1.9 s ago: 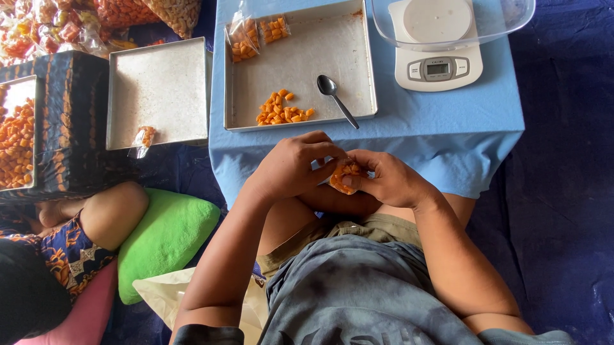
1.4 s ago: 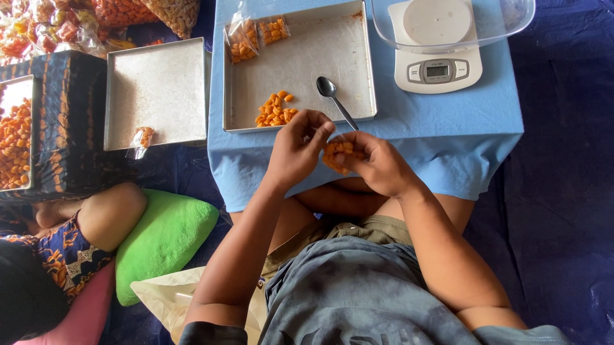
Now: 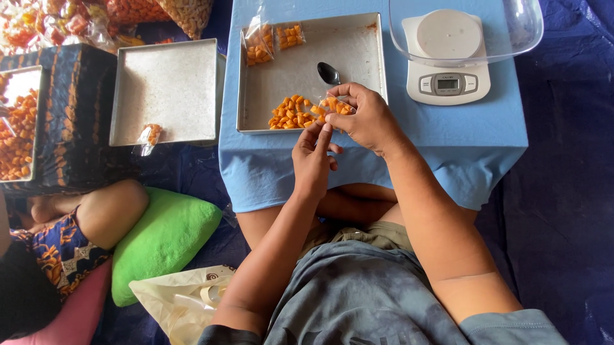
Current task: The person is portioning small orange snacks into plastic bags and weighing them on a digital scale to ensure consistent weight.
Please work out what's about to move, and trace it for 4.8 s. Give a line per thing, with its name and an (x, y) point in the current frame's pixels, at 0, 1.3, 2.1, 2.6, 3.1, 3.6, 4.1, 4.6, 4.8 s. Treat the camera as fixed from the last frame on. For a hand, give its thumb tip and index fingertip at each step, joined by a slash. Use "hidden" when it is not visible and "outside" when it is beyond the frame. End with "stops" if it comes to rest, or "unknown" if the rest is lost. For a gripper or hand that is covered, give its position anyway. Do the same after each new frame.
small clear bag of orange snacks: (333, 108) (340, 112) (420, 81) (451, 6) outside stops
left hand: (326, 123)/(326, 118) (318, 110)/(326, 112) (377, 147)/(377, 137) (358, 208)/(359, 207) (363, 214)/(361, 211) (363, 219)/(360, 214) (362, 218)/(360, 214) (376, 218)/(376, 213) (387, 226)/(383, 226)
right hand: (329, 118)/(329, 91) (332, 102)/(333, 102) (428, 59)/(427, 54) outside outside (386, 198)/(381, 204) (381, 184)/(375, 186) (373, 188)/(368, 184) (385, 200)/(356, 181)

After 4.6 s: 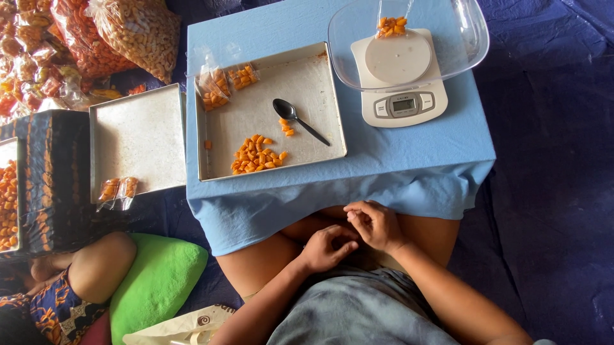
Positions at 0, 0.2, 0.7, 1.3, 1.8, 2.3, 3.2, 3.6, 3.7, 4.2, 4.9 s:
small clear bag of orange snacks: (391, 24) (391, 24) (391, 24) (391, 24) (389, 23) (362, 24) (291, 151) (283, 150) (280, 149) (270, 149) (264, 147)
left hand: (356, 244)/(357, 238) (358, 261)/(357, 258) outside/(371, 271) (348, 273)/(340, 221) (321, 239)/(326, 232) (305, 205)/(309, 201) (291, 160)/(291, 153) (283, 159)/(283, 149) (280, 158)/(280, 148) (268, 160)/(263, 147) (264, 153)/(268, 148)
right hand: (348, 215)/(344, 210) (349, 238)/(324, 215) (358, 344)/(318, 230) (357, 143)/(344, 98) (389, 23)/(411, 13) (375, 22)/(384, 21) (292, 164)/(293, 153) (277, 159)/(280, 149) (276, 157)/(277, 150) (266, 158)/(266, 150) (259, 151)/(261, 149)

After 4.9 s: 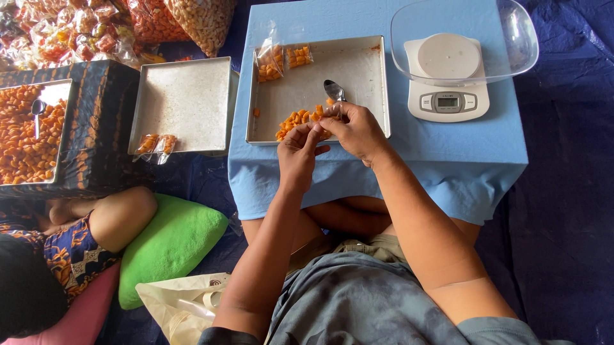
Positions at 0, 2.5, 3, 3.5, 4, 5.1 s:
small clear bag of orange snacks: (321, 117) (450, 21) (450, 21) (450, 21) (447, 26) (311, 48)
left hand: (319, 124)/(320, 122) (310, 194)/(311, 191) (310, 198)/(311, 195) stops

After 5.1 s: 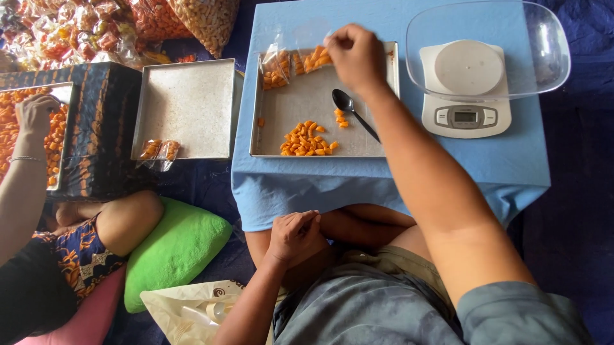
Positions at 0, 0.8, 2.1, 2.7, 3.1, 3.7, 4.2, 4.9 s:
small clear bag of orange snacks: (318, 58) (306, 64) stops
small clear bag of orange snacks: (169, 152) (169, 152) (169, 152) (168, 153) (159, 159) (358, 240) (406, 213) (462, 78)
left hand: (316, 216)/(316, 214) (319, 218)/(317, 216) (171, 168)/(175, 179) (171, 165)/(173, 168) (153, 163)/(159, 166) (339, 229)/(333, 233) (391, 189)/(381, 197) (308, 199)/(305, 203)
right hand: (329, 38)/(331, 43) (321, 123)/(317, 121) (355, 219)/(356, 216) (355, 217)/(358, 215) (355, 218)/(358, 216) (350, 240)/(355, 194) (395, 209)/(398, 181) (479, 53)/(476, 54)

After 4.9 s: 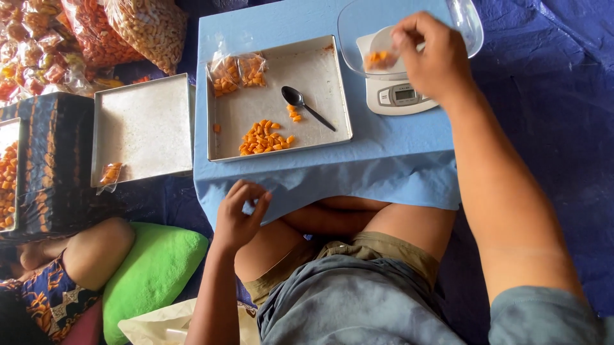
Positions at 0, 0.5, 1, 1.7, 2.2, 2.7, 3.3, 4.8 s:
small clear bag of orange snacks: (380, 58) (391, 11) (399, 10) (399, 10) (399, 10) (399, 10) (404, 7) (293, 116)
left hand: (269, 195)/(267, 200) (271, 215)/(268, 219) (269, 209)/(266, 214) (264, 207)/(266, 217) (266, 205)/(266, 217) (266, 206)/(264, 218) (265, 206)/(263, 218) (264, 211)/(263, 223)
right hand: (398, 35)/(397, 37) outside unknown

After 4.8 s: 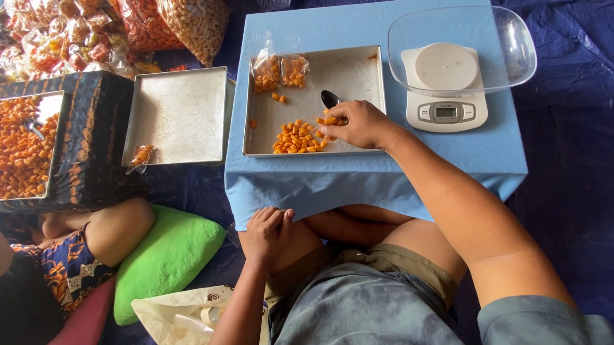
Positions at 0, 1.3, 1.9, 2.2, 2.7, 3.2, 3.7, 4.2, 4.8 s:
small clear bag of orange snacks: (331, 121) (323, 141) (319, 144) (322, 144) (320, 148) (331, 153) (352, 153) (441, 38) (445, 35)
left hand: (289, 211)/(285, 223) (319, 136)/(319, 136) (310, 141)/(311, 135) (314, 141)/(315, 136) (316, 144)/(317, 140) (325, 149)/(326, 145) (344, 149)/(345, 142) (377, 210)/(378, 189) (364, 228)/(360, 217)
right hand: (325, 131)/(330, 132) (321, 133)/(324, 128) (313, 133)/(317, 131) (316, 129)/(319, 128) (306, 132)/(307, 126) (306, 111)/(315, 121) (356, 153)/(357, 126) (451, 25)/(447, 29) (459, 8)/(468, 11)

